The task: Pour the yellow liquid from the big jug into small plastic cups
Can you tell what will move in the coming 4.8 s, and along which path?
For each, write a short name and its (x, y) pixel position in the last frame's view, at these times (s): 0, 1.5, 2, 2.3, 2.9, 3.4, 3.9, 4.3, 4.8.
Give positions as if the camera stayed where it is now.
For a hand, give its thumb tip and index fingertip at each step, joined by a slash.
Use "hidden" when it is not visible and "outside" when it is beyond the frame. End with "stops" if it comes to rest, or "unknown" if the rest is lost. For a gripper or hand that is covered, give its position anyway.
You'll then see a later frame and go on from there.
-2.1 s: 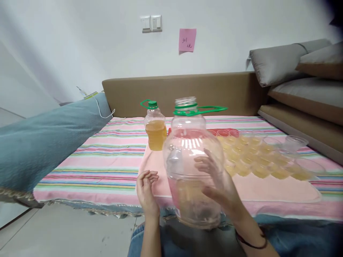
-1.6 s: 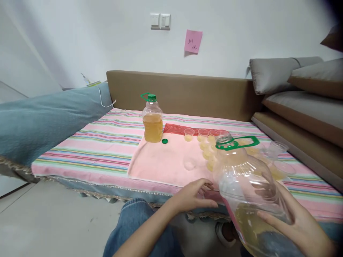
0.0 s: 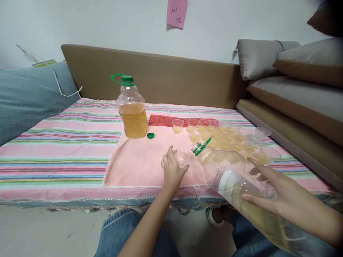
open clear plastic jug with green handle: (247, 193) (242, 180) (242, 178) (241, 177) (239, 174) stops
left hand: (186, 165)/(173, 146) (210, 179)/(210, 174) stops
right hand: (243, 190)/(247, 160) (242, 188)/(244, 148) (240, 187)/(241, 145) (239, 185)/(239, 145) (239, 183)/(238, 143) stops

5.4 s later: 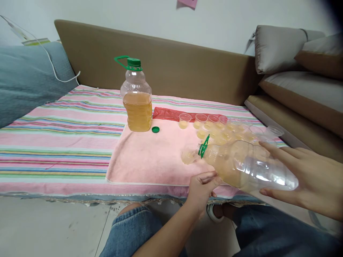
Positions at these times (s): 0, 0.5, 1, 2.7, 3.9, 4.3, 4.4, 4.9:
open clear plastic jug with green handle: (260, 176) (261, 176) (261, 176) (310, 192) hidden hidden hidden hidden
small clear plastic cup: (188, 154) (188, 154) (188, 154) (187, 155) (184, 129) stops
left hand: (226, 177)/(222, 172) (226, 176)/(222, 172) (226, 176)/(222, 172) (193, 161)/(180, 143) (191, 129)/(179, 119) (191, 130)/(179, 119) (191, 131)/(179, 119) (182, 132)/(172, 121)
right hand: (260, 185)/(259, 142) (260, 185)/(259, 143) (259, 184)/(258, 143) (296, 209)/(312, 176) unknown

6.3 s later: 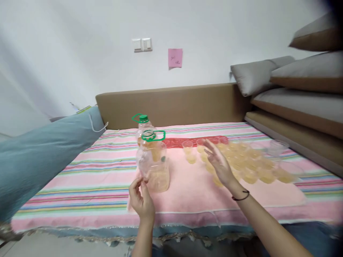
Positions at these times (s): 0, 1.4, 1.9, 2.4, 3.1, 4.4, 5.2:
stack of empty clear plastic cups: (275, 148) (277, 142) (277, 141) (299, 134) (306, 157) (195, 229) (233, 213)
right hand: (208, 156)/(206, 141) (275, 140)/(283, 132) (280, 140)/(292, 129) (310, 133)/(325, 121) (325, 159)/(322, 133) (196, 175)/(193, 157) (246, 231)/(226, 183)

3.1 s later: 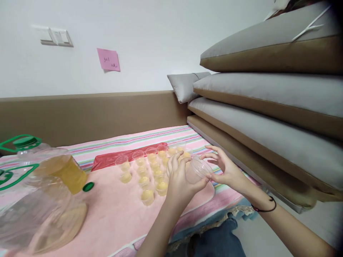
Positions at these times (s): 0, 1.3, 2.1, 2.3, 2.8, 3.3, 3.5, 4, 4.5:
stack of empty clear plastic cups: (197, 171) outside outside (145, 239) (220, 161) (216, 166) stops
left hand: (206, 178)/(194, 162) outside outside/(112, 254) outside/(115, 247) outside/(120, 240) unknown
right hand: (204, 174)/(205, 148) (113, 213)/(114, 187) outside/(120, 229) (159, 248)/(158, 196) (225, 164)/(219, 148) (221, 152)/(218, 139) (216, 162)/(214, 154) outside outside

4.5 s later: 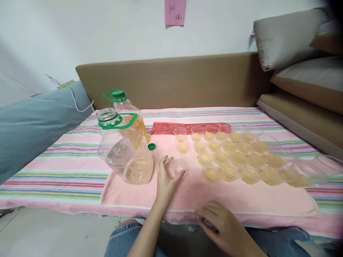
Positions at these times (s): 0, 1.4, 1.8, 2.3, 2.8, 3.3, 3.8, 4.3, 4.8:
open clear plastic jug with green handle: (125, 151) (123, 159) (112, 161) (188, 220) outside (261, 245) (258, 233) (256, 226) (255, 221)
left hand: (182, 170)/(168, 157) (109, 174)/(98, 165) (92, 182)/(93, 169) (141, 225)/(159, 174) (210, 253)/(213, 203) (196, 195)/(196, 189) (178, 176)/(177, 173) (186, 175)/(171, 155) (183, 186)/(181, 182)
right hand: (202, 221)/(195, 220) (126, 178)/(148, 143) (120, 178)/(142, 145) (204, 242)/(214, 178) (267, 256)/(272, 202) (268, 244)/(271, 191) (269, 237)/(266, 187) (266, 231)/(261, 177) (267, 231)/(259, 175)

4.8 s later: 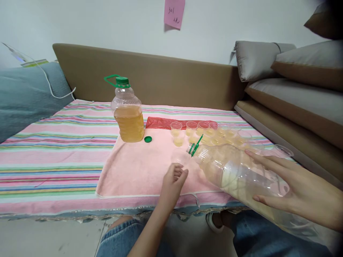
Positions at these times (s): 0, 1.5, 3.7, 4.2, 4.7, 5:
open clear plastic jug with green handle: (249, 183) (249, 177) stops
left hand: (187, 169)/(183, 167) (205, 184)/(206, 173) (208, 190)/(205, 174) stops
right hand: (254, 193)/(247, 153) (255, 187)/(243, 145) unknown

